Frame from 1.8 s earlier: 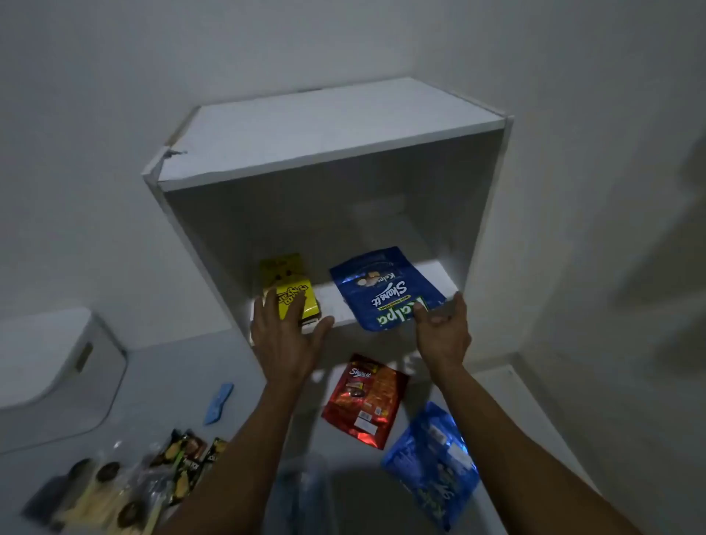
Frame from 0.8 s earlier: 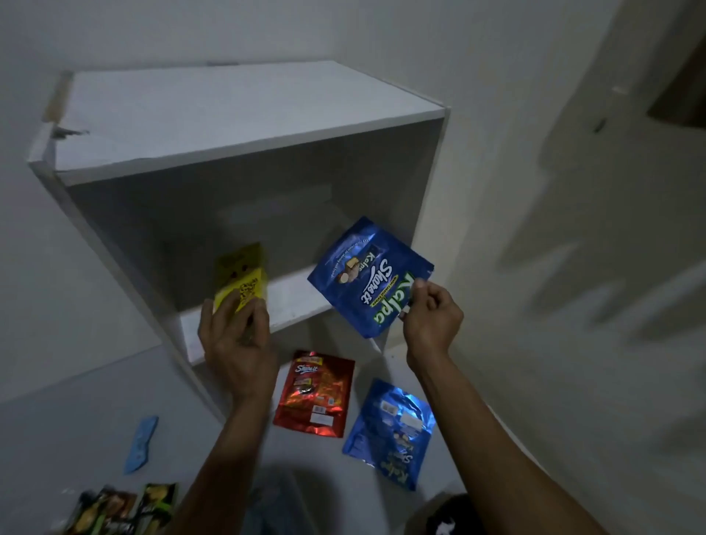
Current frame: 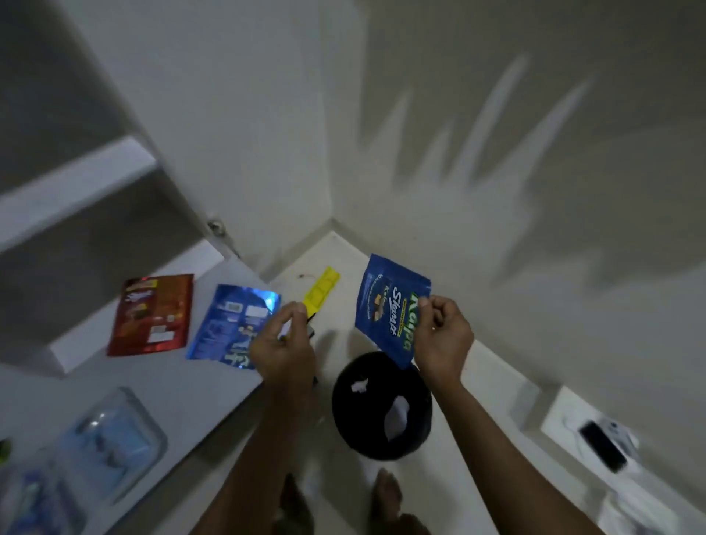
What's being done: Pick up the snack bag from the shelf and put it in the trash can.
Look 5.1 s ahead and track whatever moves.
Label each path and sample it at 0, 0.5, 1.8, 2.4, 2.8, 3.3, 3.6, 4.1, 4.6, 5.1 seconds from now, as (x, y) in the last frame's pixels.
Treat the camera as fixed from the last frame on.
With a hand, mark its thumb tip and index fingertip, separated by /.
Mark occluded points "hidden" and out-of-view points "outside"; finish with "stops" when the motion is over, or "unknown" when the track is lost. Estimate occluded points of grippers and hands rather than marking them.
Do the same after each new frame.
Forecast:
yellow snack packet: (318, 293) (368, 365) (364, 412) stops
dark blue Kalpa snack bag: (390, 308) (404, 387) (387, 418) (387, 418) (387, 418) (387, 418) (387, 418) (387, 418) (387, 418) hidden
red snack bag: (152, 314) (152, 314) (152, 314) (167, 316) (183, 325) (182, 322) (172, 312) (253, 309) (343, 364) (377, 388)
shiny blue Kalpa snack bag: (233, 325) (233, 325) (233, 325) (229, 330) (242, 337) (239, 336) (231, 313) (315, 335) (417, 396) (413, 402)
left hand: (298, 311)/(298, 308) (368, 359)/(369, 361) (110, 394)/(95, 390) (110, 312)/(93, 326) (143, 310)/(120, 328) (122, 316)/(118, 328) (106, 311)/(107, 318) (181, 337)/(183, 334) (332, 380)/(333, 382) (381, 391)/(384, 400)
right hand: (427, 298)/(422, 306) (430, 365)/(427, 367) (241, 343)/(255, 334) (216, 298)/(230, 288) (217, 303)/(232, 281) (226, 297)/(233, 296) (231, 280)/(236, 290) (337, 320)/(338, 321) (446, 382)/(444, 385) (435, 394)/(438, 395)

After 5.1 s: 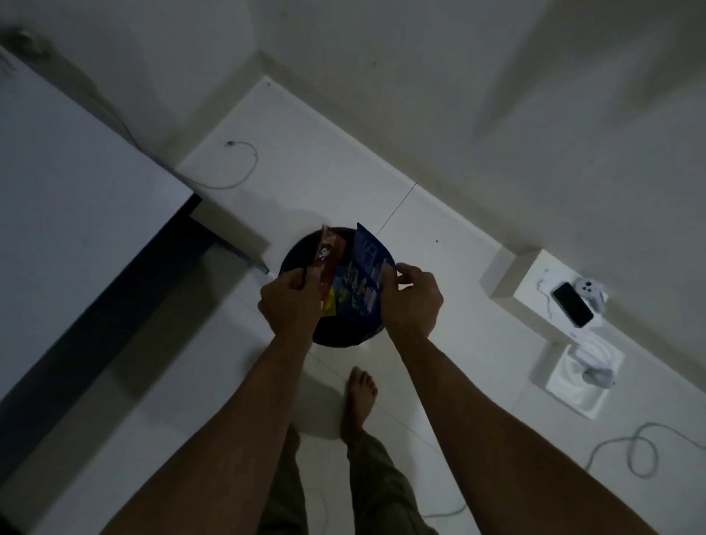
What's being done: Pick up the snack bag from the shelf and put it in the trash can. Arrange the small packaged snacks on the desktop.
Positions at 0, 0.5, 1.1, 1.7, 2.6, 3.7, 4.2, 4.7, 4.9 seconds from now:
red snack bag: (328, 263) (351, 288) (351, 288) hidden hidden hidden hidden hidden hidden
left hand: (314, 267)/(319, 278) (308, 242)/(294, 243) outside unknown
right hand: (392, 264)/(397, 264) (383, 231)/(392, 228) outside unknown

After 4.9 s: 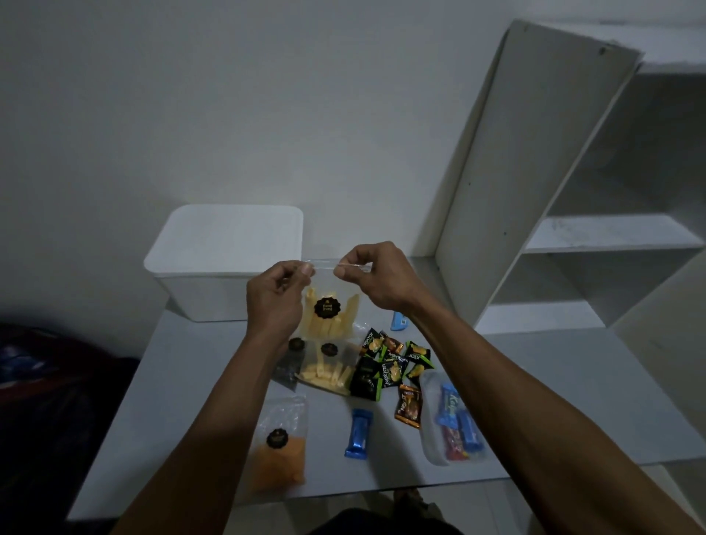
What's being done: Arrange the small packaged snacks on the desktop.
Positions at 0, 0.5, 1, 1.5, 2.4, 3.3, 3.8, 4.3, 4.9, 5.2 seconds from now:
small clear pouch of yellow sticks: (329, 304) (329, 302) (333, 301) (333, 307) (331, 308) (325, 312) (328, 319) (341, 313) (359, 258) (351, 244)
left hand: (307, 266)/(312, 268) (304, 265)/(309, 267) (306, 265)/(310, 267) (326, 273)/(326, 271) (319, 272)/(321, 284) (323, 289)/(327, 302) (309, 278)/(300, 268) (321, 282)/(321, 281) (341, 241)/(340, 239) (335, 234)/(333, 231)
right hand: (336, 266)/(338, 270) (345, 265)/(350, 270) (357, 262)/(360, 267) (345, 272)/(348, 276) (331, 280)/(332, 290) (337, 297)/(337, 306) (354, 295)/(354, 306) (376, 295)/(375, 298) (380, 242)/(380, 248) (366, 231)/(367, 236)

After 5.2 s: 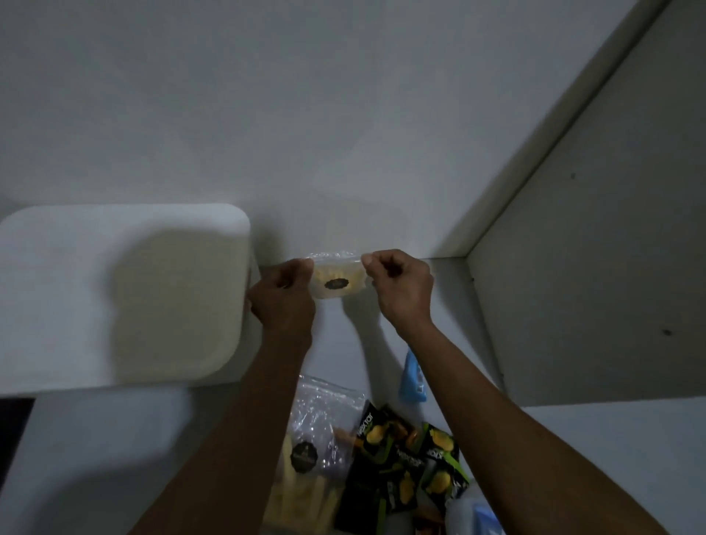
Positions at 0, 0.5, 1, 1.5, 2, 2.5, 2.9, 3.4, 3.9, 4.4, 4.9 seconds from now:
small clear pouch of yellow sticks: (338, 277) (329, 248) (326, 247) (313, 312) stops
left hand: (309, 263)/(305, 261) (305, 237)/(299, 237) (310, 244)/(295, 247) (289, 401)/(282, 392) outside outside outside outside outside outside outside
right hand: (365, 256)/(367, 262) (356, 231)/(359, 238) (359, 247)/(371, 247) (360, 384)/(366, 368) outside outside outside outside outside outside outside

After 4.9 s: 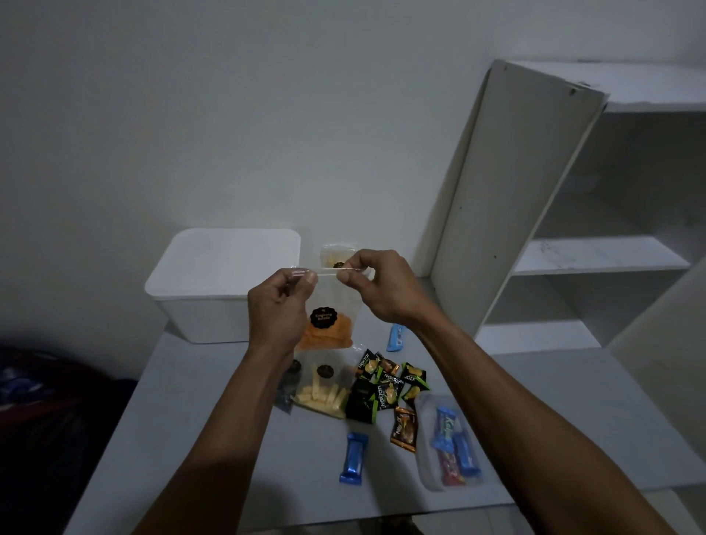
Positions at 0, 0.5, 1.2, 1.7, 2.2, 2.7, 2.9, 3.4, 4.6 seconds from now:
clear pouch of orange snacks: (327, 313) (324, 307) (319, 310) (320, 310) (326, 313) (321, 325) (322, 316) (329, 323) (391, 298)
left hand: (310, 273)/(315, 275) (305, 270)/(307, 270) (308, 268)/(310, 269) (303, 269)/(311, 272) (313, 272)/(317, 291) (315, 282)/(320, 295) (312, 288)/(318, 302) (308, 281)/(302, 281) (368, 274)/(368, 274)
right hand: (340, 270)/(343, 277) (348, 270)/(353, 276) (331, 266)/(335, 275) (328, 264)/(329, 282) (324, 280)/(327, 294) (326, 289)/(326, 300) (328, 297)/(328, 309) (346, 297)/(347, 308) (414, 272)/(412, 277)

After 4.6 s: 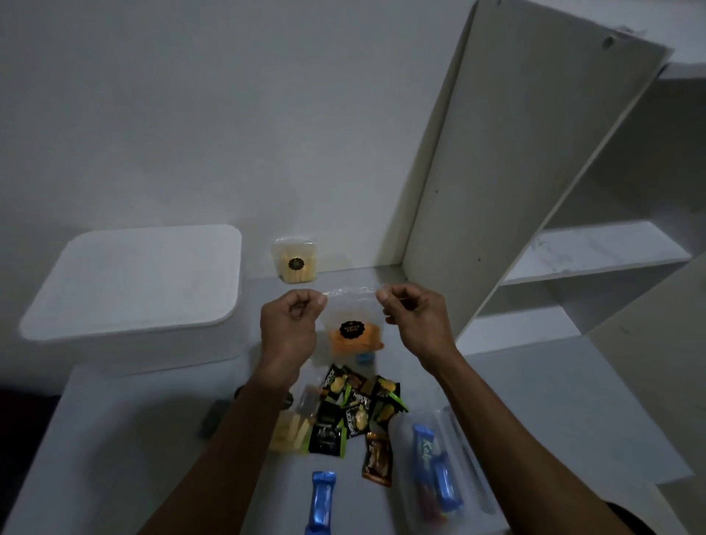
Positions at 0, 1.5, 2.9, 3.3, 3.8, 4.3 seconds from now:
clear pouch of orange snacks: (354, 324) (360, 254) (355, 259) stops
large clear pouch of pale yellow sticks: (292, 425) (292, 425) (292, 425) (288, 404) (278, 410) (277, 438)
left hand: (323, 297)/(324, 296) (344, 235)/(342, 238) (257, 397)/(248, 397) (274, 365)/(262, 363) (256, 378)/(259, 386) (230, 387)/(239, 385)
right hand: (382, 292)/(380, 297) (376, 235)/(378, 240) (302, 388)/(319, 365) (305, 368)/(324, 344) (278, 361)/(283, 359) (253, 372)/(259, 370)

